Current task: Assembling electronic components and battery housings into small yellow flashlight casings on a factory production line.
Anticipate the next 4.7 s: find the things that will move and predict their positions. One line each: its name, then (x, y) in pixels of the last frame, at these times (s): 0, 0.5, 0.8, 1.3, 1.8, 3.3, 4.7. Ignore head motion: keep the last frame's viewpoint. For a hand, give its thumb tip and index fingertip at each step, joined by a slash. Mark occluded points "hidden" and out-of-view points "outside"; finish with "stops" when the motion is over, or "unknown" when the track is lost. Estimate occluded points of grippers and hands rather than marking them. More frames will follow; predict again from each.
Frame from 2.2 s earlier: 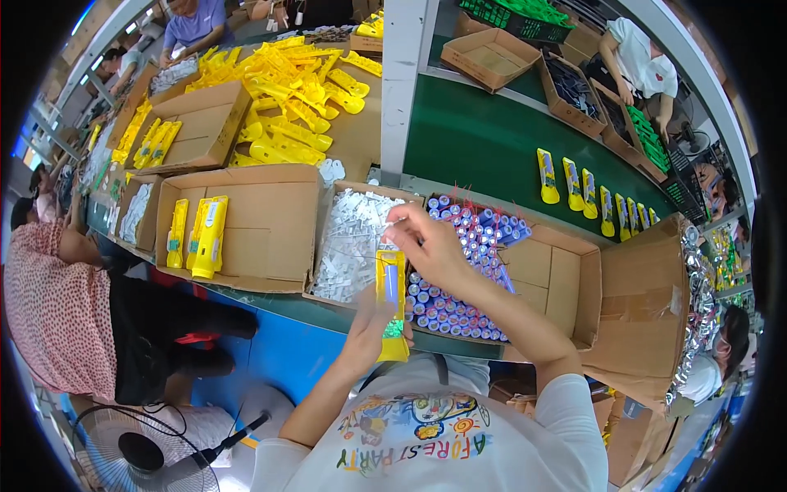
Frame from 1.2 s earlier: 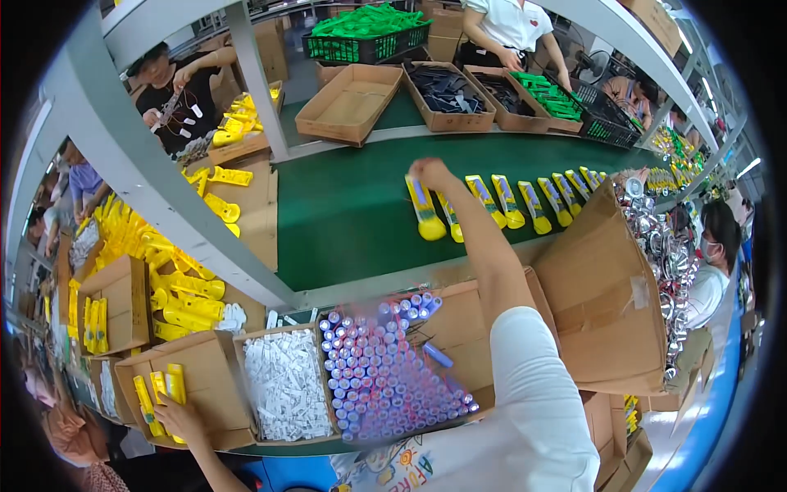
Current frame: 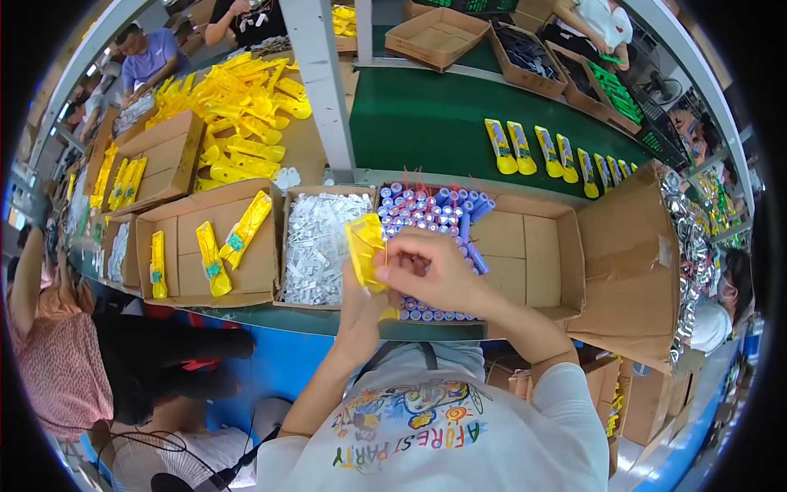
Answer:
yellow flashlight casing: (369, 262) (398, 277) (408, 287) (392, 294) (362, 325) (496, 145) (506, 150)
yellow flashlight casing: (246, 229) (246, 229) (246, 229) (246, 229) (246, 229) (235, 220) (388, 275)
purple battery: (477, 258) (475, 254) (430, 290) (395, 289) (371, 321) (496, 133) (505, 140)
left hand: (382, 285)/(374, 250) (403, 294)/(403, 274) (412, 309)/(411, 273) (407, 317)/(396, 286) (377, 333)/(363, 305) (235, 258)/(221, 224) (395, 307)/(388, 259)
right hand: (390, 270)/(388, 267) (483, 259)/(488, 252) (437, 285)/(436, 268) (404, 269)/(416, 267) (330, 280)/(353, 296) (499, 109)/(500, 105) (414, 227)/(408, 234)

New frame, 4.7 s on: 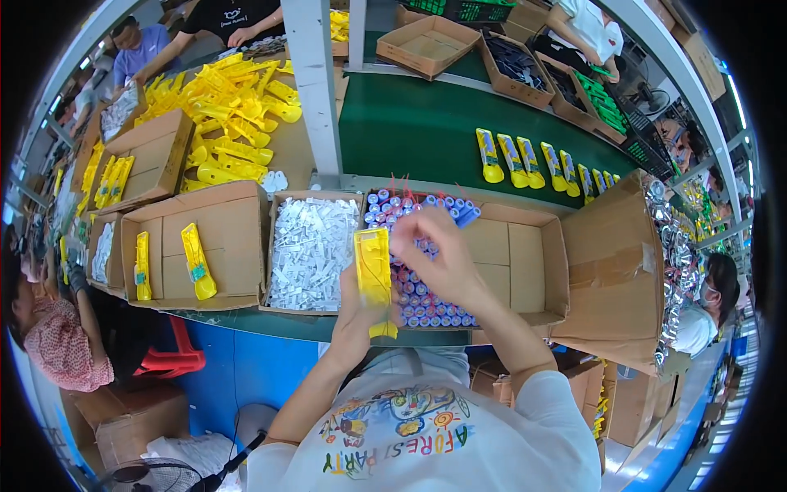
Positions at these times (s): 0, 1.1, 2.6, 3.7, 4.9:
yellow flashlight casing: (375, 280) (390, 289) (301, 301) (509, 139) (494, 152)
yellow flashlight casing: (198, 261) (198, 261) (198, 261) (208, 257) (360, 263)
purple battery: hidden (455, 226) (294, 290) (513, 127) (493, 143)
left hand: (381, 313)/(374, 265) (397, 307)/(388, 273) (325, 310)/(301, 278) (197, 277)/(180, 256) (382, 300)/(355, 255)
right hand: (401, 233)/(394, 240) (454, 245)/(455, 241) (343, 250)/(337, 247) (494, 114)/(493, 112) (385, 288)/(386, 273)

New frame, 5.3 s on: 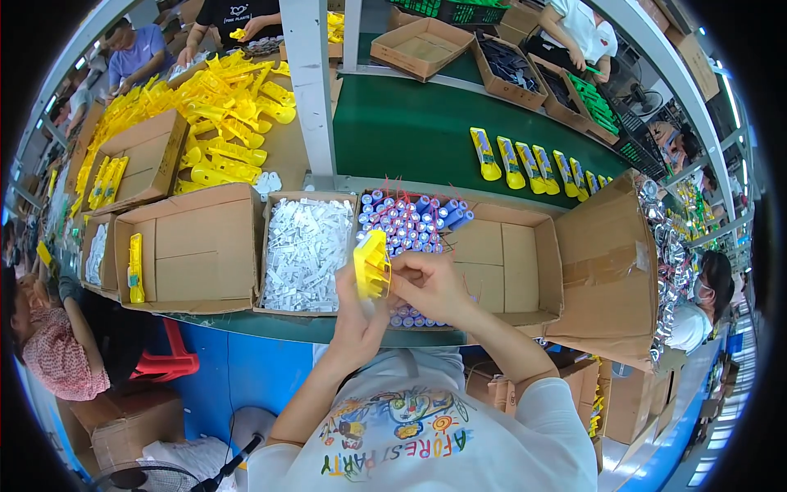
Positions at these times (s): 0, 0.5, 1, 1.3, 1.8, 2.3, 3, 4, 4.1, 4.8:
yellow flashlight casing: (373, 273) (379, 275) (401, 286) (392, 283) (292, 285) (319, 293) (344, 269) (433, 160) (469, 128) (491, 147)
yellow flashlight casing: (135, 267) (135, 267) (135, 267) (135, 267) (135, 267) (135, 267) (135, 267) (135, 267) (125, 274) (212, 234)
purple battery: hidden (459, 214) (465, 212) (403, 274) (282, 271) (313, 277) (344, 256) (438, 143) (472, 116) (490, 138)
small white plastic piece: hidden hidden hidden hidden hidden (324, 232) (344, 232) hidden hidden hidden
left hand: (379, 304)/(361, 261) (387, 301)/(371, 261) (403, 304)/(402, 271) (405, 301)/(393, 262) (309, 290)/(297, 267) (332, 290)/(332, 275) (360, 285)/(359, 266) (189, 264)/(181, 252) (141, 281)/(128, 274) (214, 251)/(198, 229)
right hand: (386, 280)/(387, 279) (391, 298)/(401, 295) (460, 220)/(463, 211) (414, 281)/(421, 266) (335, 243)/(328, 232) (322, 246)/(322, 236) (350, 235)/(355, 205) (448, 123)/(443, 120) (480, 107)/(477, 107) (487, 215)/(480, 201)

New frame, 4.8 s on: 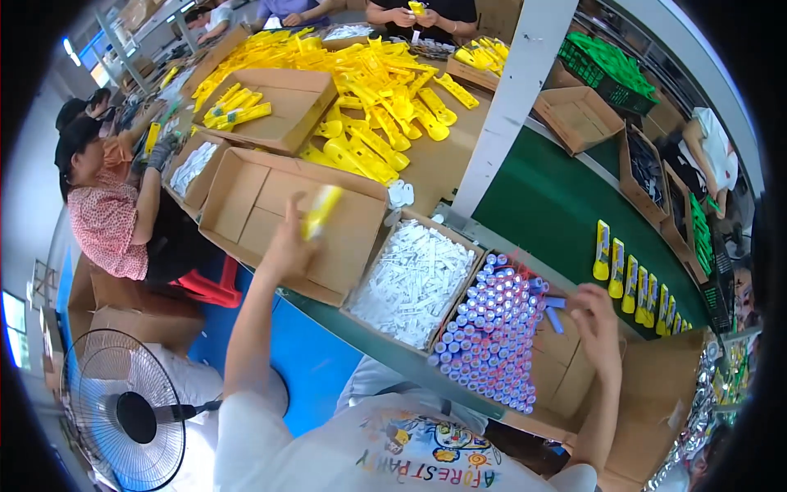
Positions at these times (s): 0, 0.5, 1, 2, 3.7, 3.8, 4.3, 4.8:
yellow flashlight casing: (320, 213) (438, 309) (466, 323) (432, 326) (462, 337) (464, 336) (597, 232) (605, 254)
purple battery: (555, 320) (555, 320) (555, 320) (434, 313) (466, 327) (468, 326) (603, 223) (608, 245)
shallow cardboard tray: (293, 224) (293, 224) (293, 224) (293, 224) (293, 224) (293, 224) (293, 224) (273, 239)
left hand: (315, 230)/(306, 200) (439, 324)/(445, 282) (453, 338)/(465, 309) (430, 342)/(439, 312) (457, 345)/(465, 326) (458, 345)/(466, 325) (290, 282)/(276, 268) (280, 317)/(246, 294)
right hand: (577, 314)/(577, 298) (460, 352)/(453, 341) (463, 355)/(473, 359) (436, 319)/(451, 316) (480, 301)/(476, 292) (481, 301)/(478, 291) (610, 209)/(607, 205) (547, 225)/(549, 206)

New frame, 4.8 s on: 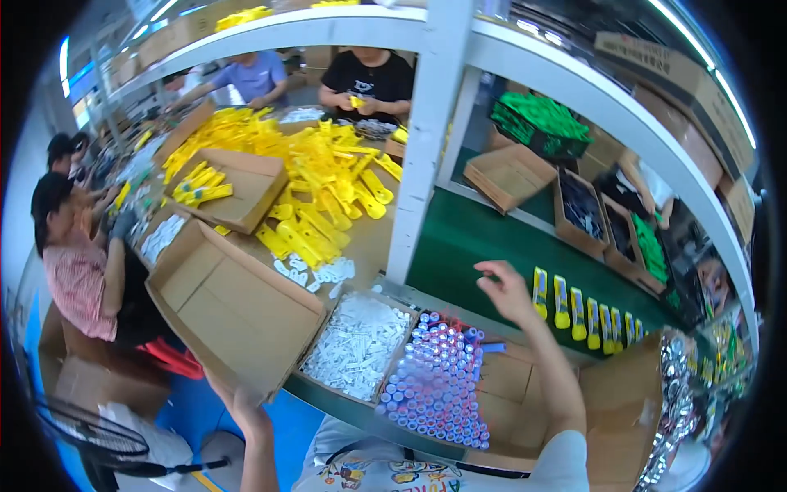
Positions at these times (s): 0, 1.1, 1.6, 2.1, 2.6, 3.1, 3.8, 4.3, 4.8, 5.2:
yellow flashlight casing: (207, 194) (207, 194) (206, 318) (260, 318) (327, 350) (393, 376) (404, 401) (406, 397) (328, 382) (331, 389)
purple battery: (493, 347) (493, 347) (493, 347) (493, 347) (493, 347) (493, 347) (493, 368) (413, 397) (323, 369) (326, 376)
shallow cardboard tray: (236, 311) (342, 168) stops
shallow cardboard tray: (226, 188) (228, 192) (227, 303) (239, 299) stops
left hand: (244, 380)/(213, 358) (222, 218)/(225, 222) (202, 368)/(185, 343) (228, 352)/(223, 366) (342, 366)/(343, 353) (397, 400)/(395, 367) (407, 416)/(414, 392) (407, 418)/(407, 380) (323, 380)/(331, 368) (335, 387)/(326, 359)
right hand: (482, 283)/(482, 266) (400, 222)/(431, 192) (398, 210)/(426, 193) (409, 251)/(431, 219) (400, 407)/(400, 385) (405, 386)/(404, 383) (499, 372)/(500, 357) (403, 405)/(426, 402) (365, 349)/(363, 346) (376, 359)/(379, 348)

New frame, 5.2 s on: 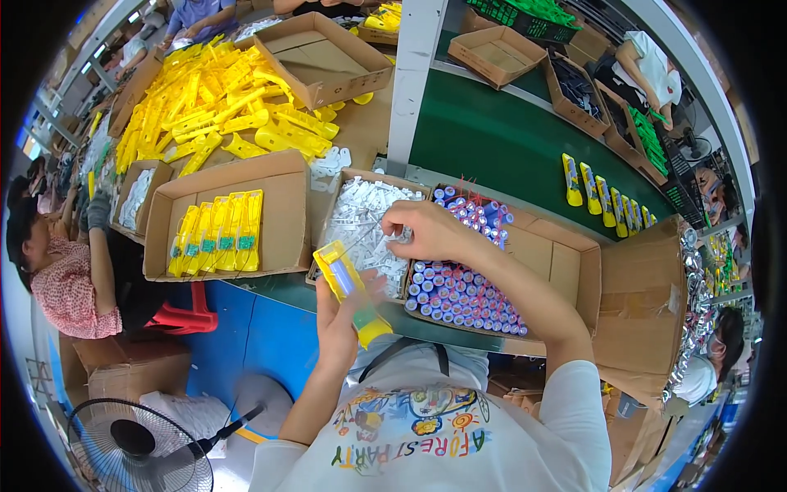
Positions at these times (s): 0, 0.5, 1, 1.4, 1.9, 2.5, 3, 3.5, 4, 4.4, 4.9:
yellow flashlight casing: (352, 293) (377, 294) (411, 283) (545, 180) (554, 179) stops
yellow flashlight casing: (251, 231) (251, 231) (251, 231) (248, 238) (368, 255) (407, 275) (429, 286) (387, 283) (344, 280) (357, 286) (397, 283)
purple battery: (344, 278) (374, 276) (414, 273) (548, 171) (556, 170) stops
purple battery: hidden hidden hidden hidden hidden (502, 222) (445, 259) (386, 259) (336, 265) (353, 267) (400, 268)
small white plastic piece: (396, 237) (372, 240) (407, 239) hidden hidden hidden hidden hidden hidden hidden hidden
small white plastic piece: hidden hidden hidden hidden hidden hidden hidden hidden hidden (366, 238) (390, 231)
left hand: (356, 289)/(339, 259) (378, 286)/(372, 257) (404, 288)/(400, 253) (251, 247)/(234, 235) (374, 259)/(380, 235) (412, 289)/(407, 251) (438, 295)/(439, 265) (392, 297)/(390, 262) (343, 288)/(334, 257) (358, 287)/(354, 261) (388, 289)/(386, 253)
right hand: (394, 249)/(395, 235) (390, 247)/(397, 245) (431, 225)/(424, 215) (560, 156)/(555, 149) (413, 281)/(407, 272) (510, 232)/(507, 222) (456, 302)/(448, 285) (403, 298)/(383, 279) (376, 238)/(373, 233) (373, 242)/(370, 231) (410, 215)/(399, 209)

